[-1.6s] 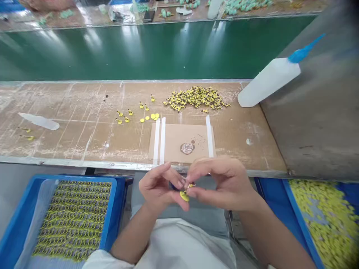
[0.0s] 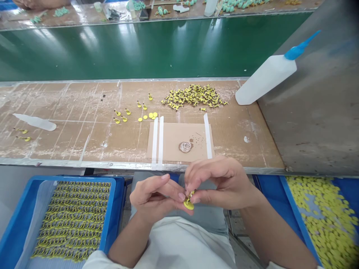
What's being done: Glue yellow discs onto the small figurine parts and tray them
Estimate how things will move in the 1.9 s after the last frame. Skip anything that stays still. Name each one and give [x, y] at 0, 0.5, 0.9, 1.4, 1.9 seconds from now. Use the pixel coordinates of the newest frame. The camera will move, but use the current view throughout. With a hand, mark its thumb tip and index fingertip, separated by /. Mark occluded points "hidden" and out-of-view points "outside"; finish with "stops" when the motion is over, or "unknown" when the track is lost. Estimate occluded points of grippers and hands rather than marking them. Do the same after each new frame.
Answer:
small yellow and black figurine with yellow disc base: [189, 203] [180, 179] [178, 182] [179, 184] [176, 181]
left hand: [189, 209]/[167, 176] [186, 184]/[167, 157] [181, 186]/[164, 160] [180, 187]/[157, 154] [180, 188]/[149, 151]
right hand: [192, 203]/[191, 195] [180, 175]/[180, 158] [177, 177]/[177, 162] [177, 179]/[177, 165] [190, 183]/[189, 175]

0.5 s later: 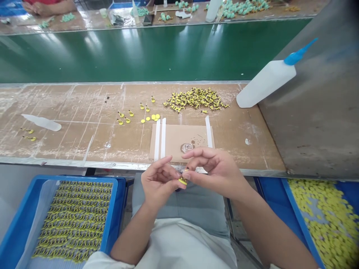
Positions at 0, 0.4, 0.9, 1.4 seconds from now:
left hand: [188, 184]/[171, 157] [184, 186]/[168, 160] [183, 187]/[161, 154] [183, 188]/[154, 151]
right hand: [183, 175]/[183, 159] [181, 177]/[180, 163] [180, 179]/[180, 165] [192, 183]/[192, 175]

